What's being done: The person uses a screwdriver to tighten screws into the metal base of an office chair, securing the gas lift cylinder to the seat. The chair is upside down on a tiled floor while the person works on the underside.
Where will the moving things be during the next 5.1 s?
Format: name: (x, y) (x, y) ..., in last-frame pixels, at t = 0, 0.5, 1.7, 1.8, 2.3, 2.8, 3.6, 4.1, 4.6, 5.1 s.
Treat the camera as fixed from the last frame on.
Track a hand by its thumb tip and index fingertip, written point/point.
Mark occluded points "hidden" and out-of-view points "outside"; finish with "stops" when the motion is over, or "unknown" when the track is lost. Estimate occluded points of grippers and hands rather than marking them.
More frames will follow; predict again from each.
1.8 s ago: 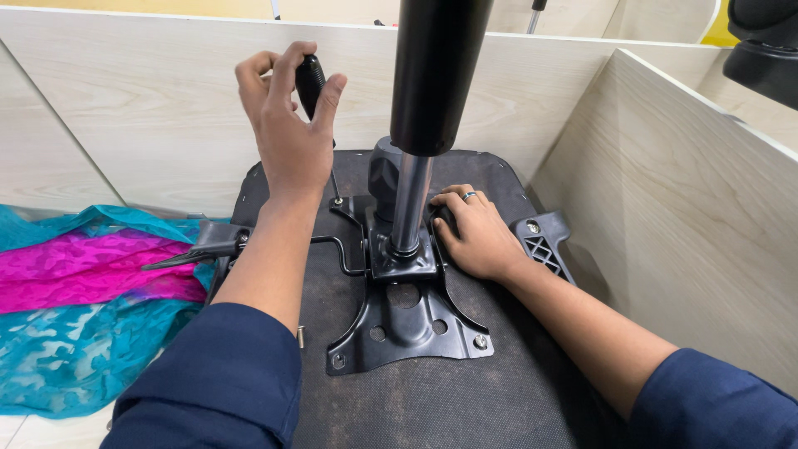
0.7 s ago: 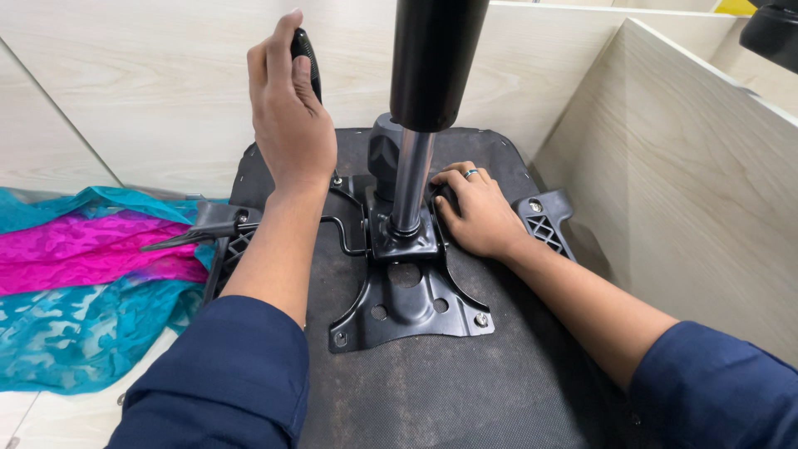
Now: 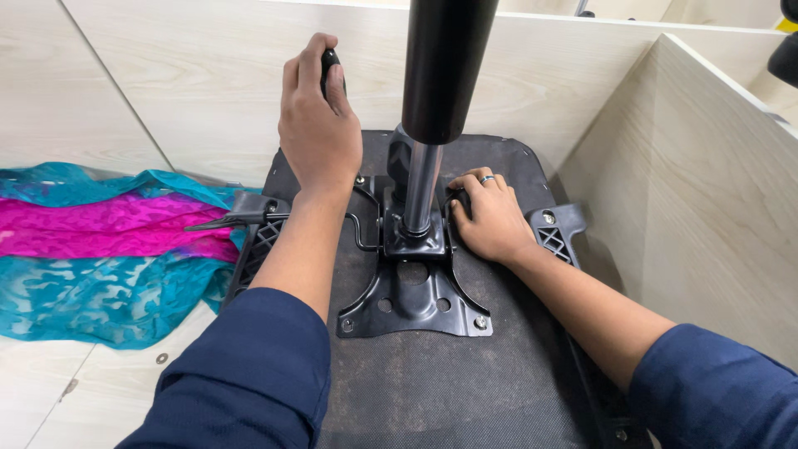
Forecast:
black-handled screwdriver: (342, 105) (349, 119) (370, 84) (370, 82) (362, 81) (355, 74) (366, 77) (358, 73) (354, 76) (374, 77)
left hand: (338, 67)/(329, 38) (361, 79)/(329, 60) (395, 53)/(377, 35) (397, 50)/(379, 30) (389, 46)/(365, 24) (378, 40)/(353, 20) (391, 41)/(369, 23) (382, 37)/(357, 20) (368, 36)/(356, 14) (382, 39)/(376, 9)

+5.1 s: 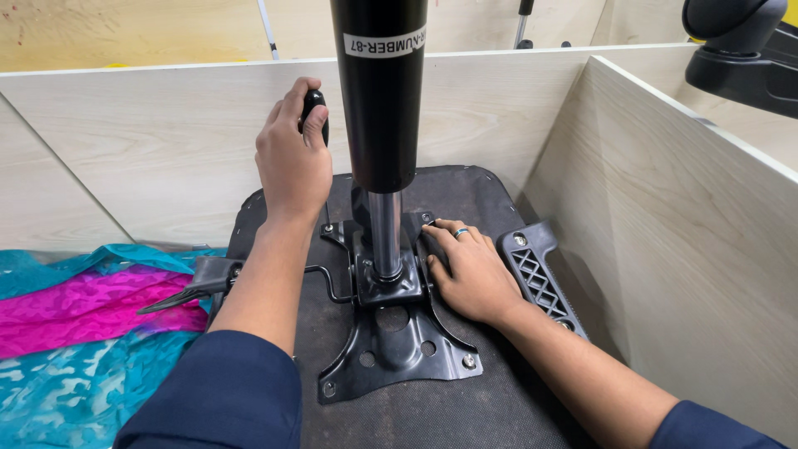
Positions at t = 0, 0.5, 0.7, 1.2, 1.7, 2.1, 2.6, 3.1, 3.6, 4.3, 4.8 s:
black-handled screwdriver: (322, 142) (311, 147) (317, 147) (307, 156) (307, 155) (313, 154) (309, 146) (315, 137) (323, 146) (275, 160) (302, 158)
left hand: (324, 107)/(314, 80) (323, 108)/(306, 88) (323, 108)/(309, 75) (318, 119)/(297, 91) (297, 118)/(285, 78) (327, 110)/(319, 103) (303, 99)/(306, 92) (312, 69)/(324, 101) (329, 78)/(336, 109) (228, 84)/(264, 132) (259, 82)/(295, 126)

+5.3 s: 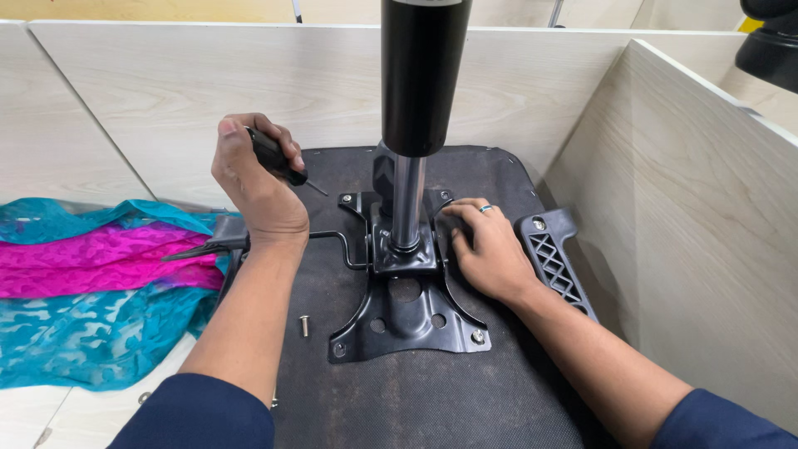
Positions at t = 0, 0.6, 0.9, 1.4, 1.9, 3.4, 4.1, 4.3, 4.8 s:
black-handled screwdriver: (284, 168) (214, 209) (191, 219) (210, 230) (280, 228) (335, 246) (345, 236) (346, 241) (354, 251)
silver screw: (304, 326) (304, 326) (304, 326) (342, 287) (385, 243) (446, 185) (445, 190) stops
left hand: (218, 120)/(269, 132) (91, 194)/(138, 175) (51, 194)/(114, 173) (78, 178)/(145, 170) (206, 147)/(252, 162) (315, 162)/(340, 191) (363, 154)/(367, 184) (367, 156)/(370, 188) (367, 139)/(357, 174)
right hand: (456, 232)/(446, 214) (388, 320)/(377, 332) (335, 332)/(291, 313) (308, 341)/(298, 335) (398, 273)/(386, 251) (447, 184)/(444, 174) (450, 184)/(453, 177) (446, 188)/(445, 180) (445, 192)/(446, 180)

